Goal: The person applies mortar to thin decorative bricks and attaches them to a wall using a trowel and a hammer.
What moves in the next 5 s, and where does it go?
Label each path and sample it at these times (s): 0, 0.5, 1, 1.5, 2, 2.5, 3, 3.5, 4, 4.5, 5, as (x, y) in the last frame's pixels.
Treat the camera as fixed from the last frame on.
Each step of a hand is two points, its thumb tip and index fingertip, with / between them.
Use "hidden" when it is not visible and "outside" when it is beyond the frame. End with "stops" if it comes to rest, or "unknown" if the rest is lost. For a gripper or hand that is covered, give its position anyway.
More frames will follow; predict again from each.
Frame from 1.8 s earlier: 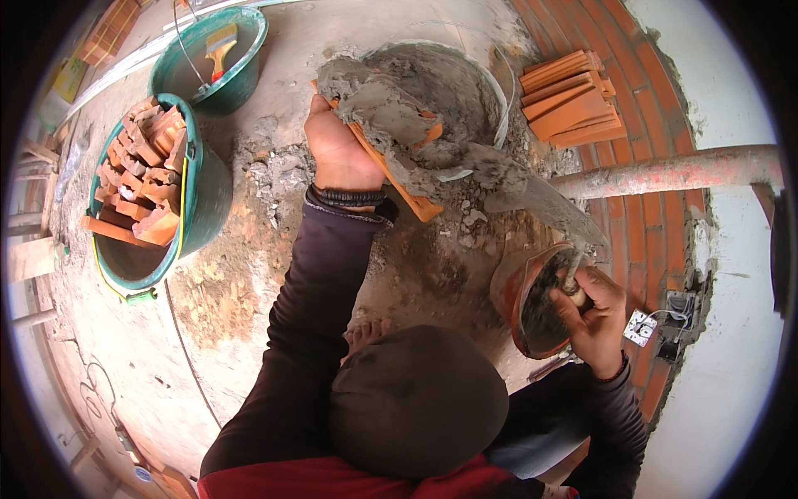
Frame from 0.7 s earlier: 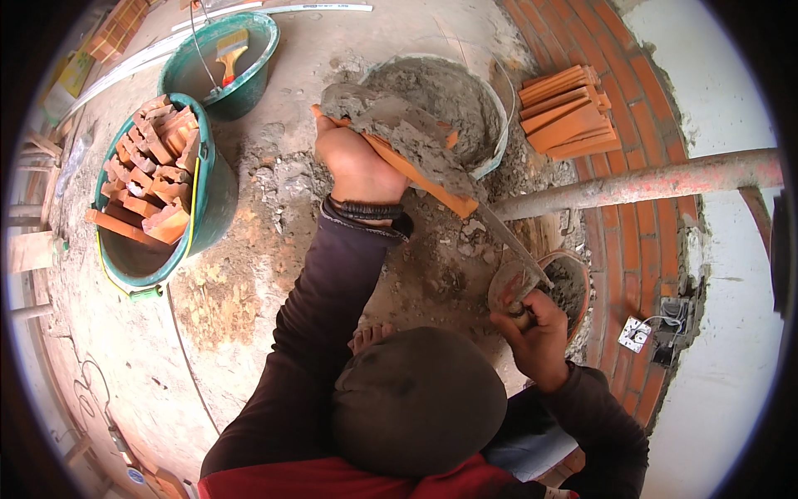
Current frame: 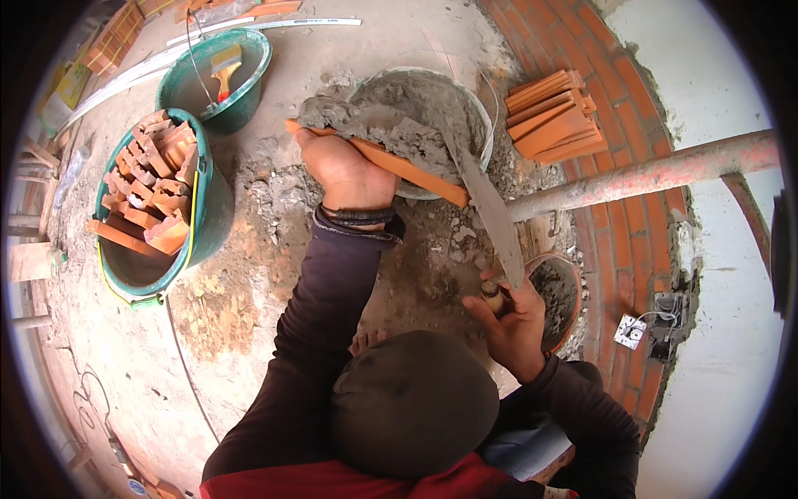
thin notched orange brick with mortar: (380, 145) (346, 148) (387, 168) (498, 258) (623, 289) (653, 268) (661, 265) (672, 270) (682, 274) stops
trowel with wooden handle: (499, 231) (580, 302) (616, 316) (581, 332) (649, 370) stops
left hand: (296, 119)/(336, 91) (314, 104)/(353, 81) (342, 104)/(398, 87) (509, 182)/(551, 189) (648, 236)/(658, 252) (668, 230)/(669, 233) (666, 230)/(650, 230) (674, 224)/(666, 230) (677, 220)/(666, 234) (682, 224)/(665, 226) (683, 233)/(663, 227)
right hand: (470, 304)/(487, 284) (563, 327)/(573, 312) (630, 367)/(634, 352) (574, 347)/(574, 348) (670, 360)/(672, 357) (678, 345)/(683, 341) (691, 350)/(691, 346) (689, 330)/(688, 330) (685, 317)/(688, 326) (682, 312)/(686, 321) (685, 310)/(687, 318)

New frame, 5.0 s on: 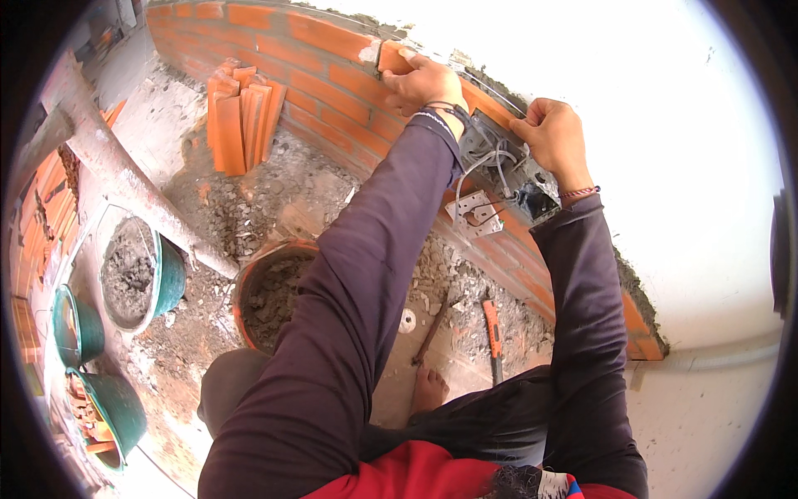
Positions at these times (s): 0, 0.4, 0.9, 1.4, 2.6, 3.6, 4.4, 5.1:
thin notched orange brick with mortar: (466, 90) (452, 80) (450, 85) (463, 91) (458, 92) stops
claw hammer with orange handle: (494, 342) (494, 342) (494, 342) (494, 342) (494, 342) (494, 342) (553, 317) (475, 248)
left hand: (409, 55)/(391, 78) (439, 68)/(396, 82) (442, 68)/(406, 81) (441, 71)/(407, 83) (463, 101)/(399, 59) (447, 117)/(391, 69) (435, 114)/(408, 77) (457, 260)/(445, 220)
right hand: (517, 125)/(533, 130) (519, 124)/(534, 130) (520, 123)/(534, 128) (518, 124)/(533, 129) (514, 297)/(519, 297) (518, 374)/(519, 367) (581, 376)/(575, 357) (543, 351)/(583, 274)

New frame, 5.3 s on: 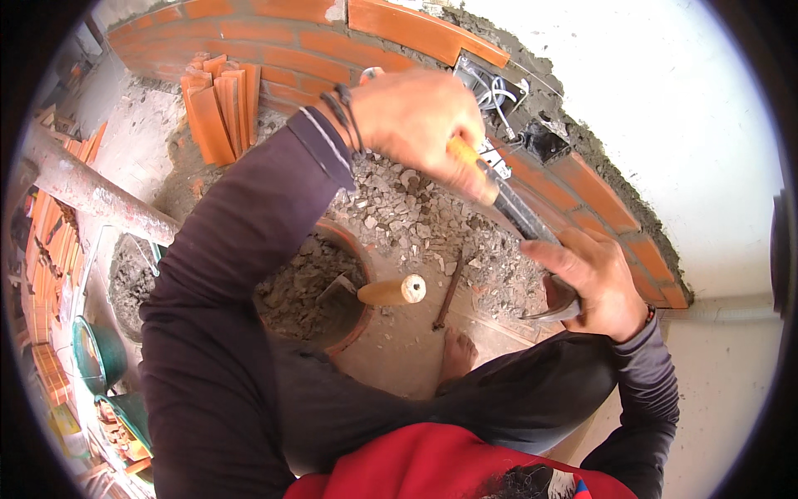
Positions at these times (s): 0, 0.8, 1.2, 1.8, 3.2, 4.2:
claw hammer with orange handle: (499, 195) (516, 142) (519, 143) (524, 151) (575, 112) (545, 99)
left hand: (475, 183)/(456, 147) (405, 39)/(412, 6) (409, 39)/(413, 7) (413, 41)/(409, 7) (416, 44)/(413, 6) (410, 43)/(406, 7)
right hand: (555, 303)/(530, 245) (569, 267)/(557, 195) (573, 260)/(562, 196) (582, 260)/(570, 202) (608, 234)/(617, 174) (617, 202)/(609, 155)

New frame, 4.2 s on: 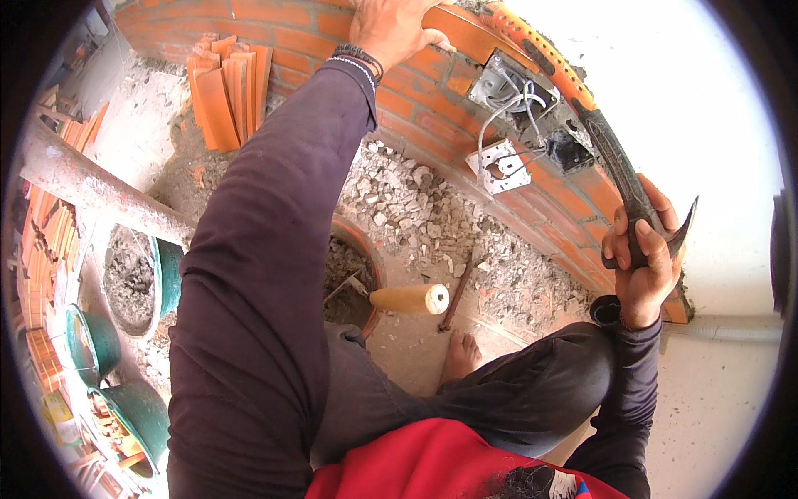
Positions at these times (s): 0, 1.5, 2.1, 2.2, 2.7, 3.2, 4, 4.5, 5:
claw hammer with orange handle: (590, 115) (514, 26) (544, 25) (572, 27) (576, 55) (571, 64) (568, 46) (541, 45) (610, 62)
left hand: (445, 36)/outside (474, 65)/(456, 8) (476, 61)/(460, 11) (474, 59)/(461, 11) (414, 8)/outside outside (501, 54)/(492, 24) (513, 61)/(495, 29) (478, 44)/(469, 11)
right hand: (647, 226)/(640, 176) (602, 91)/(596, 72) (633, 110)/(627, 90) (656, 125)/(649, 103) (656, 148)/(650, 126) (653, 155)/(647, 132) (654, 148)/(648, 124) (626, 121)/(621, 103) (684, 171)/(679, 143)

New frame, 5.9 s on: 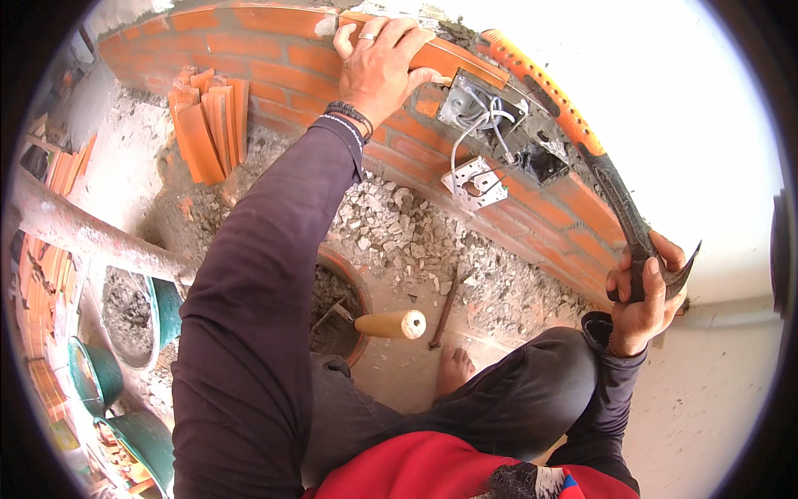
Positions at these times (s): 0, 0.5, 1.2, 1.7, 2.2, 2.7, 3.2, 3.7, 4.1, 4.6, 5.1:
claw hammer with orange handle: (594, 155) (566, 192) (566, 190) (559, 196) (571, 189) (548, 174) (544, 169) (543, 184) (571, 194) (573, 149) (572, 139)
right hand: (652, 262)/(650, 234) (604, 291)/(617, 270) (602, 291)/(614, 268) (602, 295)/(612, 273) (612, 290)/(622, 267) (595, 273)/(605, 252) (591, 268)/(602, 245) (592, 284)/(602, 262) (624, 290)/(626, 263) (634, 243)/(631, 218) (630, 233)/(627, 209)

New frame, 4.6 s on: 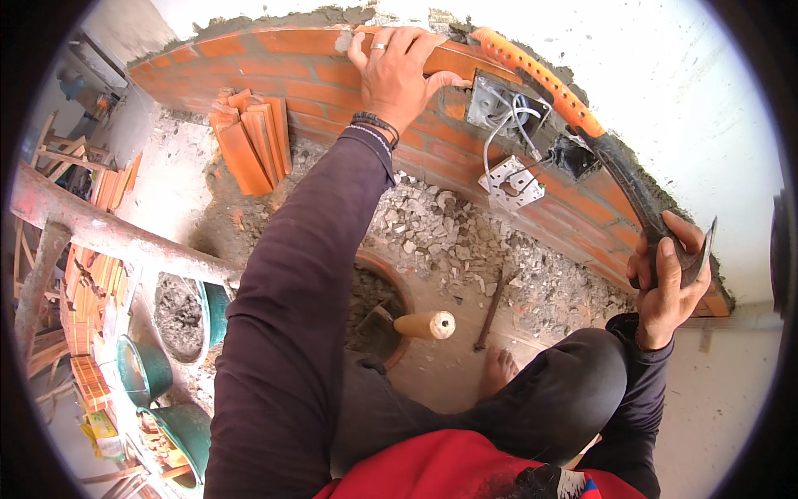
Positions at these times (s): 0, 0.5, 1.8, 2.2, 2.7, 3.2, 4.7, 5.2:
claw hammer with orange handle: (598, 140) (596, 129) (590, 131) (606, 143) (529, 281) (497, 293) hidden hidden
left hand: (460, 77)/(440, 39) (460, 77)/(440, 39) (462, 76)/(446, 41) (463, 78)/(443, 38) (362, 69)/(332, 46) (357, 71)/(340, 45) outside/(307, 488) (262, 493)/(286, 478)
right hand: (667, 237)/(664, 211) (662, 226)/(659, 201) (661, 225)/(656, 200) (668, 250)/(668, 219) (595, 305)/(593, 290) (546, 306)/(541, 300) (438, 325)/(441, 302) (440, 321)/(464, 317)

